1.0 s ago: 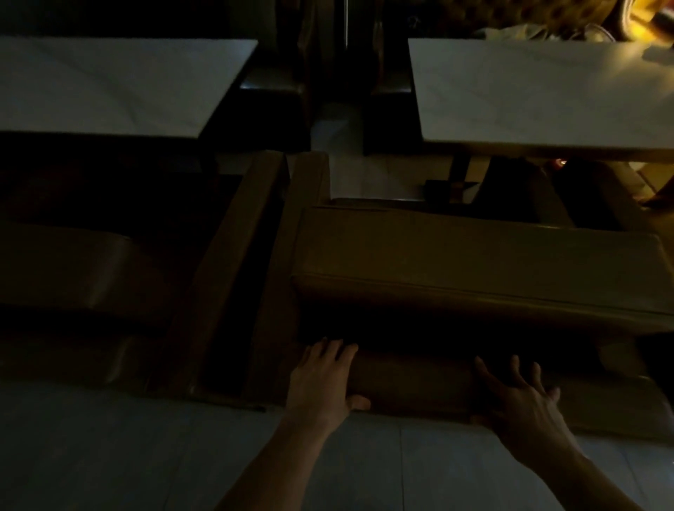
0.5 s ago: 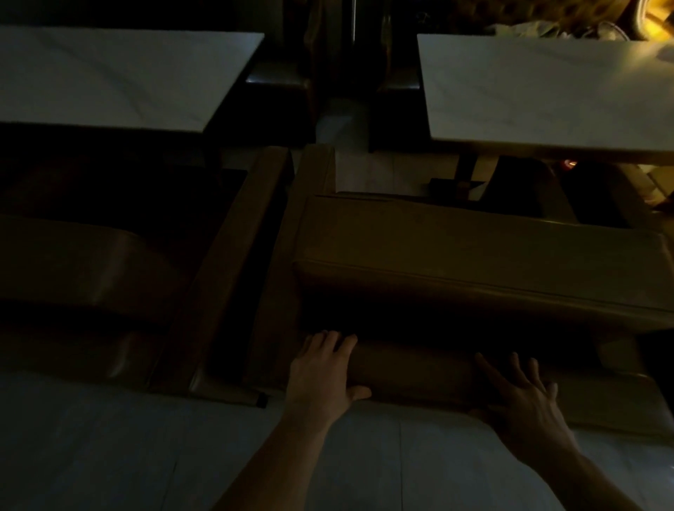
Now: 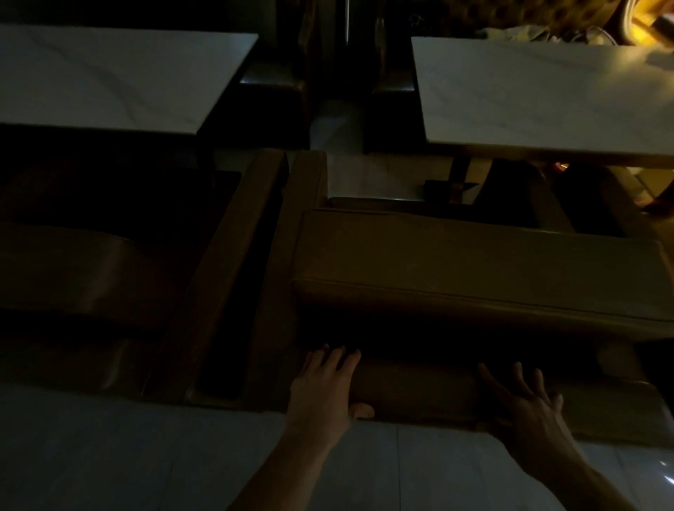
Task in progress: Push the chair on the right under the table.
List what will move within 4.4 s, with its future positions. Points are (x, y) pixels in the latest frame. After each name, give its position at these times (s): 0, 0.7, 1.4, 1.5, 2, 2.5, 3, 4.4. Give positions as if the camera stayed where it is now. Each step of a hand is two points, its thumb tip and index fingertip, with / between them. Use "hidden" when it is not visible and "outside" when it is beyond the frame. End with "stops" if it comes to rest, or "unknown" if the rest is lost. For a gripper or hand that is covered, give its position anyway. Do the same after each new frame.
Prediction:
brown leather armchair: (463, 298) (461, 290) (452, 292) (453, 292) (433, 293) stops
left hand: (377, 403)/(359, 344) (380, 398)/(361, 339) (379, 398)/(361, 337) (379, 397)/(360, 336) (388, 412)/(361, 345) (559, 441)/(503, 325) outside outside
right hand: (473, 421)/(485, 360) (475, 412)/(486, 352) (473, 414)/(485, 353) (474, 416)/(485, 353) (487, 435)/(482, 367) outside/(667, 372) outside outside

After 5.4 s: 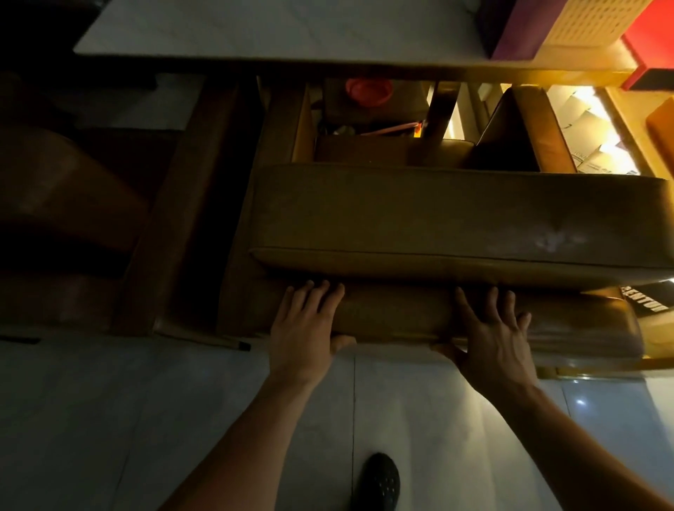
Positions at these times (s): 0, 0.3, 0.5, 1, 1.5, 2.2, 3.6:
brown leather armchair: (442, 232) (425, 246) (422, 249) (421, 258) (426, 234) (427, 232) (419, 236)
left hand: (356, 335)/(338, 285) (326, 349)/(309, 296) (326, 356)/(308, 305) (323, 362)/(307, 311) (329, 335)/(311, 285) (332, 338)/(312, 286) (331, 334)/(314, 278)
right hand: (435, 344)/(462, 290) (408, 363)/(434, 309) (414, 366)/(435, 314) (415, 372)/(434, 319) (414, 343)/(433, 293) (417, 344)/(437, 294) (414, 345)/(438, 288)

